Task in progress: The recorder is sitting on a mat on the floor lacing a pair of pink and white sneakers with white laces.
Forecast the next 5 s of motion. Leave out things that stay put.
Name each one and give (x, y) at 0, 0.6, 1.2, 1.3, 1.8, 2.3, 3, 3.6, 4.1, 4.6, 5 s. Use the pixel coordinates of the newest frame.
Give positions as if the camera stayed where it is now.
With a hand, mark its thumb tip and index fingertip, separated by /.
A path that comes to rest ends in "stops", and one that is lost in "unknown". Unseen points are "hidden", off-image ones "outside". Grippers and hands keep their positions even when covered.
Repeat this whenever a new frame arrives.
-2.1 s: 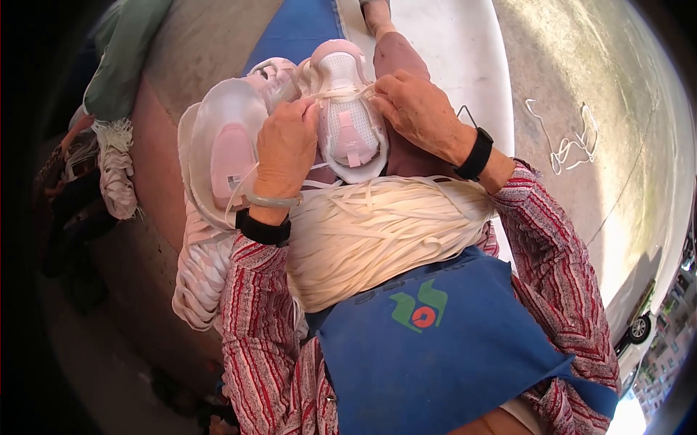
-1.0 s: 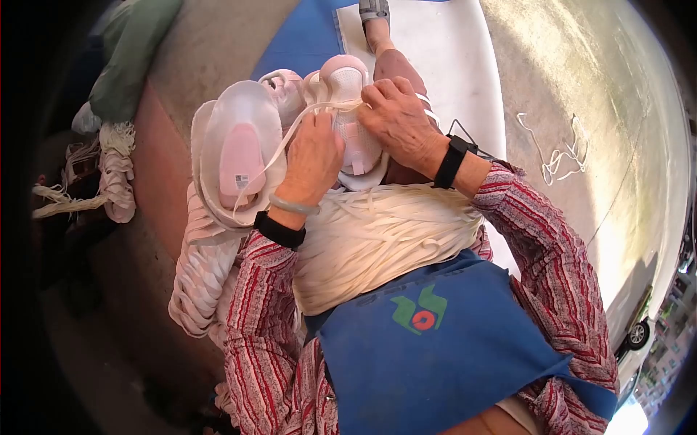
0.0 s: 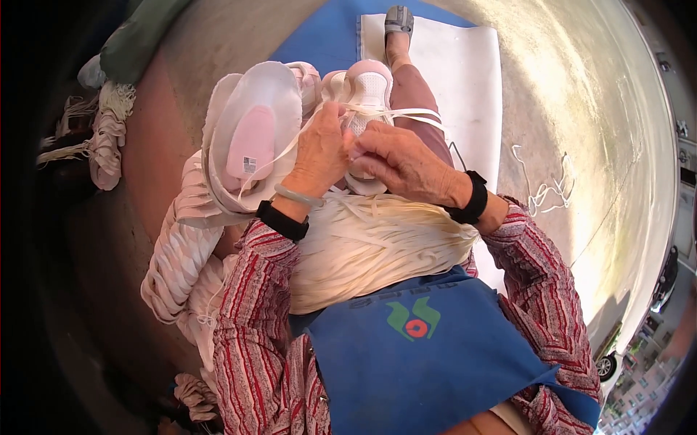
white flat shoelace: (372, 112) (381, 107) (381, 116) (389, 117) (402, 132) (389, 135) (388, 123) (387, 127) (376, 121) (368, 121) (366, 119)
left hand: (345, 130)/(343, 112) (342, 121)/(340, 113) (366, 122)/(378, 150) (379, 123)/(395, 145) (478, 259)/(471, 256) (356, 125)/(350, 127) (357, 112)/(353, 109) (344, 113)/(342, 122) (375, 130)/(382, 144) (349, 122)/(347, 121) (355, 121)/(351, 113)
right hand: (365, 159)/(367, 154) (354, 129)/(360, 125) (417, 337)/(420, 329) (423, 370)/(421, 358) (407, 156)/(401, 188) (406, 178)/(405, 194) (388, 188)/(381, 200) (436, 188)/(430, 201) (371, 222)/(379, 221) (384, 126)/(383, 115) (385, 124)/(382, 128)

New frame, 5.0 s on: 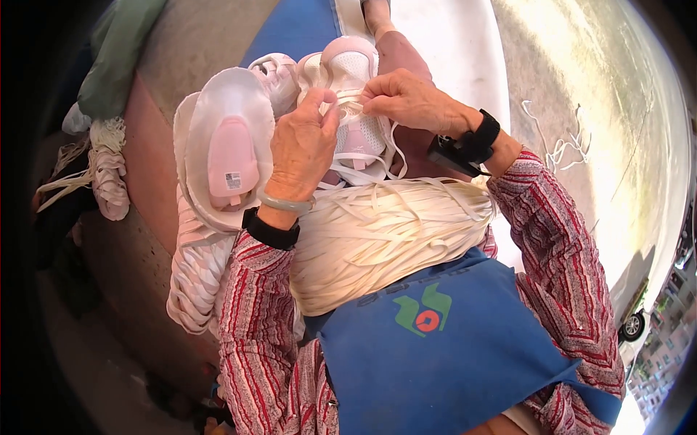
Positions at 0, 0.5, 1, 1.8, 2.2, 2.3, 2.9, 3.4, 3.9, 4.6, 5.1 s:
white flat shoelace: (348, 103) (354, 102) (355, 105) (349, 108) (355, 94) (355, 94) (354, 107) (352, 110) (350, 100) (364, 112) (355, 113)
left hand: (336, 107)/(331, 99) (333, 109)/(329, 107) (346, 126)/(338, 120) (333, 123)/(324, 126) (342, 101)/(337, 94) (343, 100)/(339, 95) (339, 122)/(333, 117) (331, 143)/(325, 149) (347, 157)/(338, 159) (377, 208)/(359, 209) (400, 226)/(387, 223)
right hand: (370, 105)/(369, 109) (389, 85)/(394, 94) (377, 101)/(377, 96) (374, 101)/(380, 103) (373, 97)/(372, 97) (373, 95)/(373, 99) (380, 92)/(387, 94) (377, 96)/(379, 94) (372, 126)/(363, 107) (382, 160)/(384, 166) (362, 176)/(380, 180)

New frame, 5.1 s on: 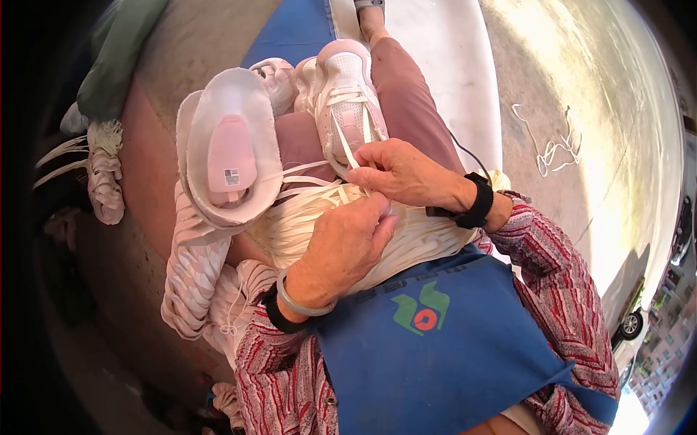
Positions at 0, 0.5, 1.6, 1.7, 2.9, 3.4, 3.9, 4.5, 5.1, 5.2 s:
left hand: (394, 222)/(381, 219) (411, 198)/(395, 200) (244, 217)/(263, 242) (230, 223)/(249, 247) (184, 193)/(177, 163) (316, 117)/(310, 125) (312, 113)/(307, 114) (312, 125)/(314, 128) (308, 118)/(308, 119) (310, 116)/(311, 120)
right hand: (356, 175)/(373, 178) (398, 141)/(389, 134) (398, 119)/(385, 126) (398, 118)/(385, 125) (456, 85)/(453, 87) (403, 151)/(409, 148) (409, 144)/(405, 137) (383, 107)/(382, 104) (374, 109)/(377, 112) (373, 108)/(376, 112)

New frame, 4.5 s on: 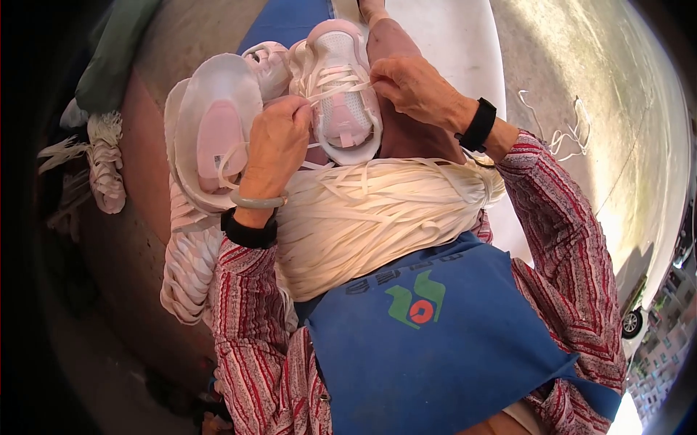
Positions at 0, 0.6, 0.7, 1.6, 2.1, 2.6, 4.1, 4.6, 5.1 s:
left hand: (304, 105)/(308, 109) (301, 98)/(302, 100) (302, 96)/(304, 101) (306, 91)/(304, 96) (309, 89)/(308, 92) (320, 111)/(311, 91) (325, 115)/(325, 100) (365, 196)/(361, 195) (308, 127)/(309, 135)
right hand: (379, 86)/(379, 83) (370, 88)/(373, 91) (369, 87)/(372, 91) (370, 88)/(372, 86) (365, 105)/(376, 97) (374, 106)/(368, 93) (352, 110)/(357, 111) (386, 106)/(391, 113) (394, 89)/(379, 86)

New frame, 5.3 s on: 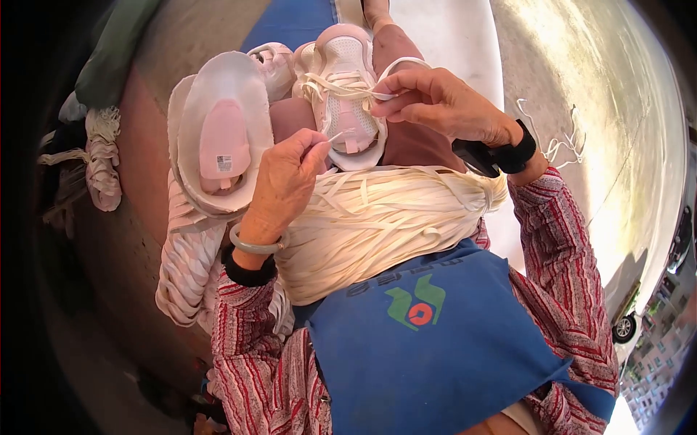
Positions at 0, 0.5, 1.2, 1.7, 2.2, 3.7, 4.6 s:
left hand: (326, 140)/(326, 144) (336, 120)/(333, 119) (325, 114)/(322, 114) (325, 109)/(321, 110) (332, 106)/(332, 107) (360, 116)/(364, 106) (410, 166)/(417, 153)
right hand: (396, 104)/(381, 98) (370, 116)/(374, 114) (370, 105)/(371, 98) (372, 105)/(372, 98) (369, 104)/(370, 97) (397, 108)/(397, 111) (366, 115)/(372, 104)

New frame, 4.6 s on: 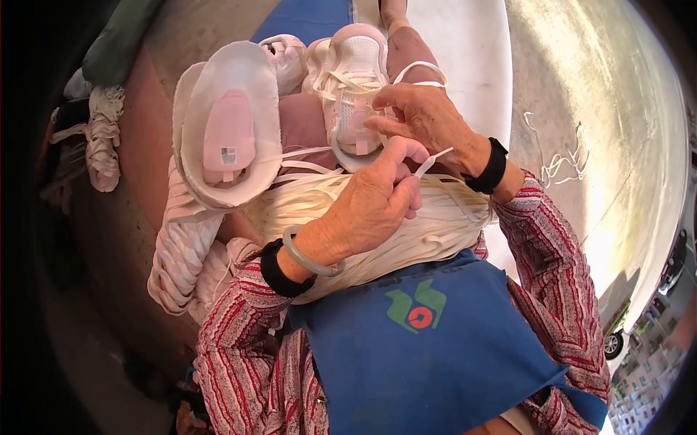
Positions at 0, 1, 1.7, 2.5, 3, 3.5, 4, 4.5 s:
left hand: (413, 177)/(422, 164) (345, 121)/(348, 109) (338, 122)/(343, 111) (343, 98)/(341, 93) (351, 102)/(348, 100) stops
right hand: (375, 120)/(381, 109) (404, 130)/(406, 124) (394, 135)/(393, 120) (380, 105)/(388, 102) (383, 107)/(389, 104) (378, 105)/(379, 106) (377, 107)/(379, 106) (377, 109)/(371, 100)

